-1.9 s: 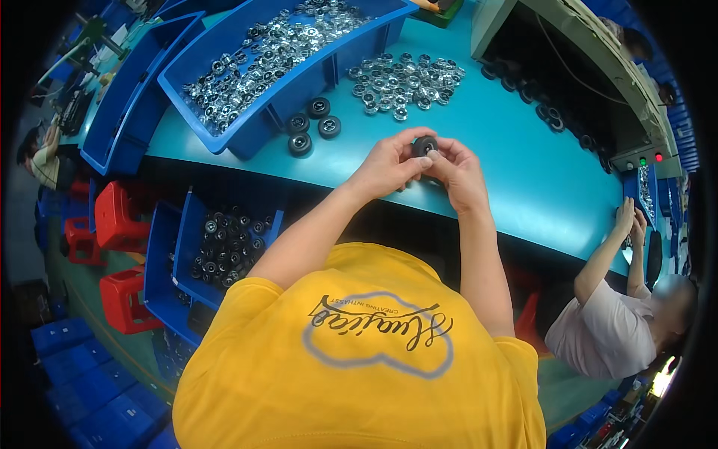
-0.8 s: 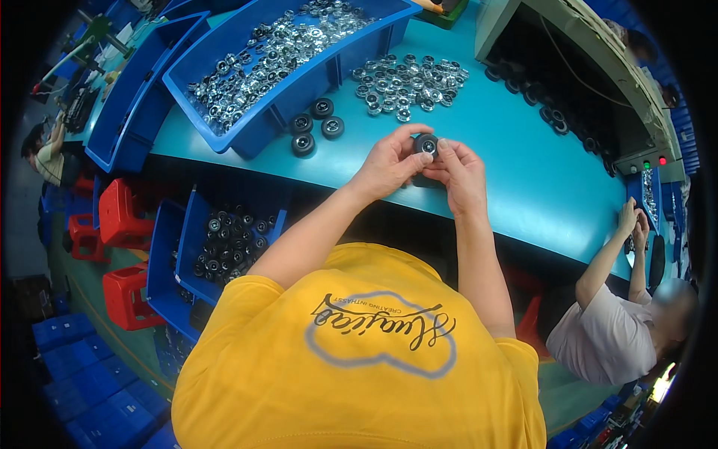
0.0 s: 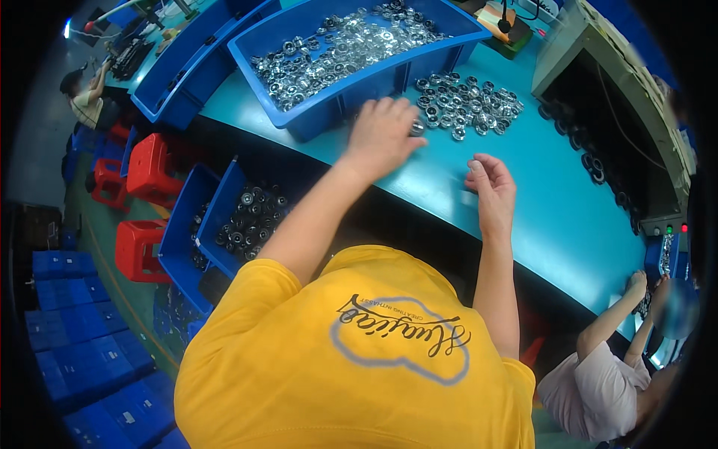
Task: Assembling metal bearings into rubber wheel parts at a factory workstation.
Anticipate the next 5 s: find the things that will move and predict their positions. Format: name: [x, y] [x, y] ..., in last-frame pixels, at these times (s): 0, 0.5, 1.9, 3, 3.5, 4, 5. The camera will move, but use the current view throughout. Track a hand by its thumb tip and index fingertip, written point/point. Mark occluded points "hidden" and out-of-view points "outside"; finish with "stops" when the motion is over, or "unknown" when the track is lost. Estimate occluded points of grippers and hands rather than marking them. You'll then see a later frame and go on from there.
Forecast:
left hand: [420, 144]/[416, 113] [401, 141]/[402, 121] [267, 211]/[264, 202] [488, 225]/[503, 223] [491, 221]/[509, 218] stops
right hand: [474, 162]/[473, 158] [466, 171]/[466, 164] [375, 176]/[368, 156] [581, 58]/[588, 54] [581, 55]/[589, 52] [581, 53]/[590, 50] [572, 51]/[582, 44]

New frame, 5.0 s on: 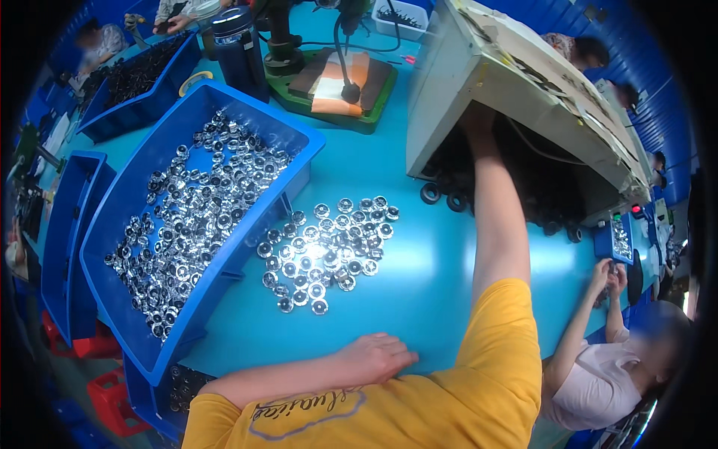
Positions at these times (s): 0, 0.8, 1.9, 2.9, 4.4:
handful of black rubber tires: hidden [461, 224] [466, 240] stops
black rubber tire: hidden hidden [495, 254] [365, 269] [341, 297]
left hand: [396, 368]/[413, 360] [404, 361]/[410, 358] [405, 357]/[410, 356] [343, 284]/[355, 262] [344, 313]/[343, 273]
right hand: [453, 84]/[466, 66] [460, 243]/[480, 207] [479, 255]/[494, 247] [371, 286]/[374, 280] [387, 278]/[380, 250]

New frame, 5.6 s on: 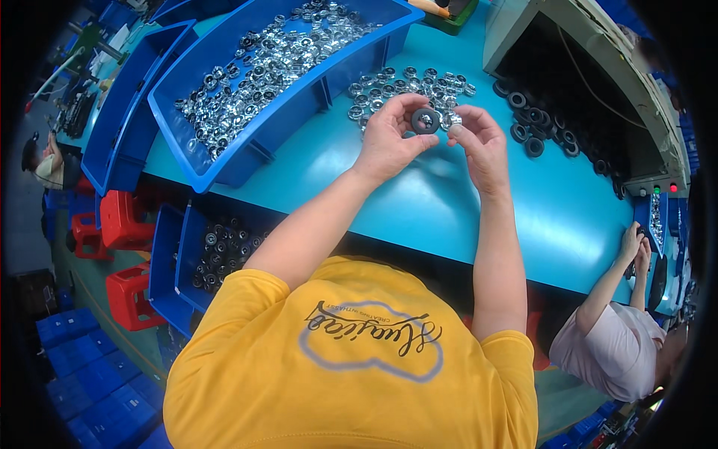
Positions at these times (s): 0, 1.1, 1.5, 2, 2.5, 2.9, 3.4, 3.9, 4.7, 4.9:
shiny metal bearing hub: [451, 120] [450, 121] [447, 122] [439, 124] [447, 125] [462, 123] [461, 124] [461, 126] [436, 124] [430, 126]
right hand: [454, 127]/[454, 111] [459, 119]/[453, 113] [452, 124]/[449, 117] [445, 123]/[443, 119] [457, 121]/[447, 119] [472, 118]/[458, 115] [471, 120]/[456, 116] [470, 121]/[457, 115] [441, 129]/[446, 121] [436, 133]/[441, 120]

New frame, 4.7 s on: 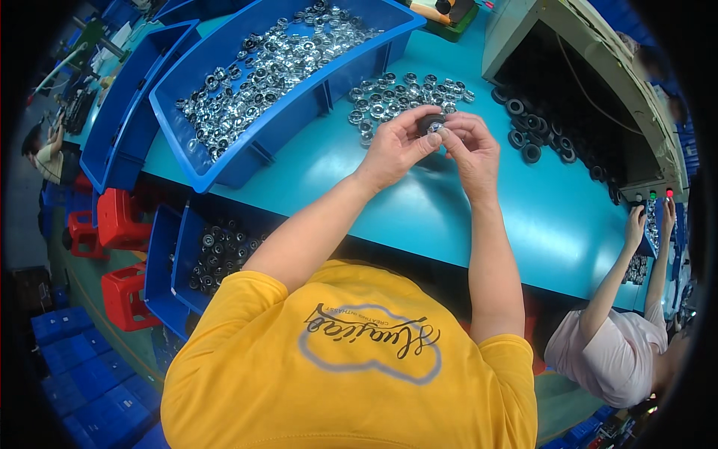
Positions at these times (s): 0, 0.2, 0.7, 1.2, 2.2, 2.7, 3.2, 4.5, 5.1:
black rubber tire: [431, 125] [428, 125] [425, 128] [421, 127] [424, 131] [426, 131] [422, 130] [305, 148] [305, 148]
shiny metal bearing hub: [435, 130] [429, 132] [425, 133] [431, 127] [424, 131] [426, 131] [422, 129] [304, 147] [304, 147]
black rubber tire: hidden hidden hidden hidden hidden hidden hidden [474, 144] [403, 156]
left hand: [439, 140]/[440, 112] [438, 138]/[437, 110] [432, 138]/[431, 118] [411, 111]/[434, 113] [411, 110]/[427, 129] [419, 114]/[426, 137] [406, 109]/[422, 137] [411, 160]/[423, 142] [401, 165]/[404, 137]
right hand: [440, 135]/[445, 128] [435, 139]/[440, 126] [430, 146]/[436, 125] [428, 144]/[439, 110] [425, 140]/[428, 117] [430, 139]/[429, 122] [438, 131]/[426, 122] [477, 156]/[481, 141] [448, 138]/[454, 116]

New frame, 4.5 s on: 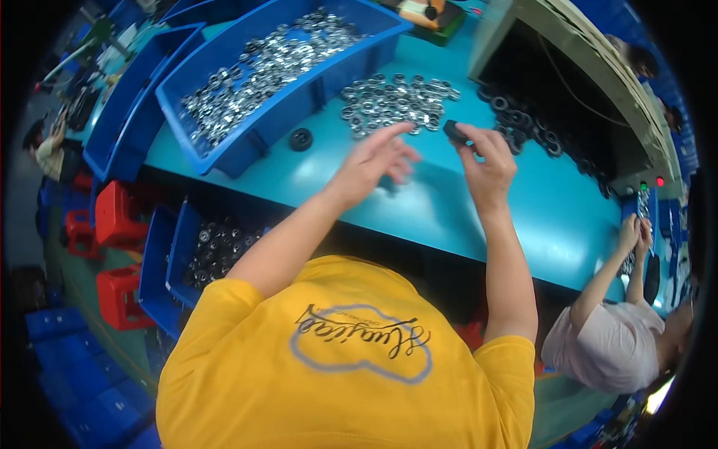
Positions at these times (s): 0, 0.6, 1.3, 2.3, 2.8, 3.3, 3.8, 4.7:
black rubber tire: [457, 132] [390, 144] [378, 139] [376, 139] [379, 141] [374, 145] stops
shiny metal bearing hub: hidden hidden [436, 122] [392, 139] [387, 145] [374, 149] stops
left hand: [397, 145]/[408, 131] [387, 150]/[392, 127] [370, 141]/[385, 127] [357, 133]/[384, 131] [375, 144]/[386, 132] [376, 145]/[381, 138] [380, 146]/[386, 135] [374, 147]/[383, 139]
right hand: [461, 144]/[462, 129] [434, 133]/[440, 111] [431, 132]/[437, 118] [386, 154]/[394, 130] [386, 153]/[391, 137] [382, 154]/[387, 132] [382, 158]/[384, 146] [380, 163]/[379, 151]

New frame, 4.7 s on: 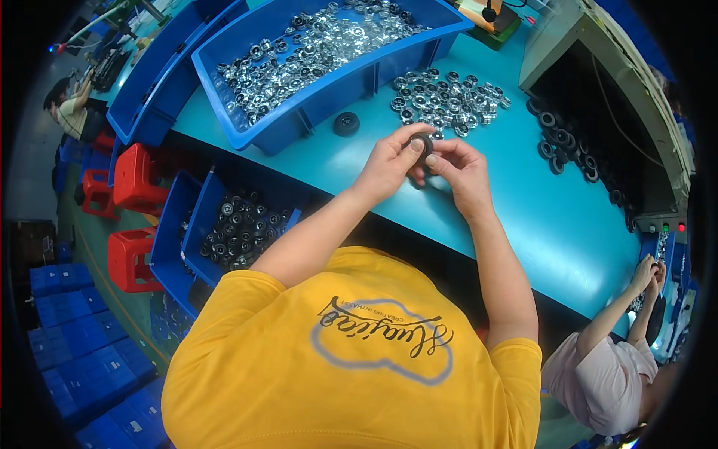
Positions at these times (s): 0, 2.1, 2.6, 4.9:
left hand: [424, 145]/[433, 138] [436, 170]/[439, 143] [421, 148]/[427, 149] [425, 156]/[427, 138]
right hand: [427, 162]/[428, 149] [443, 145]/[429, 134] [421, 162]/[424, 139] [431, 154]/[427, 139]

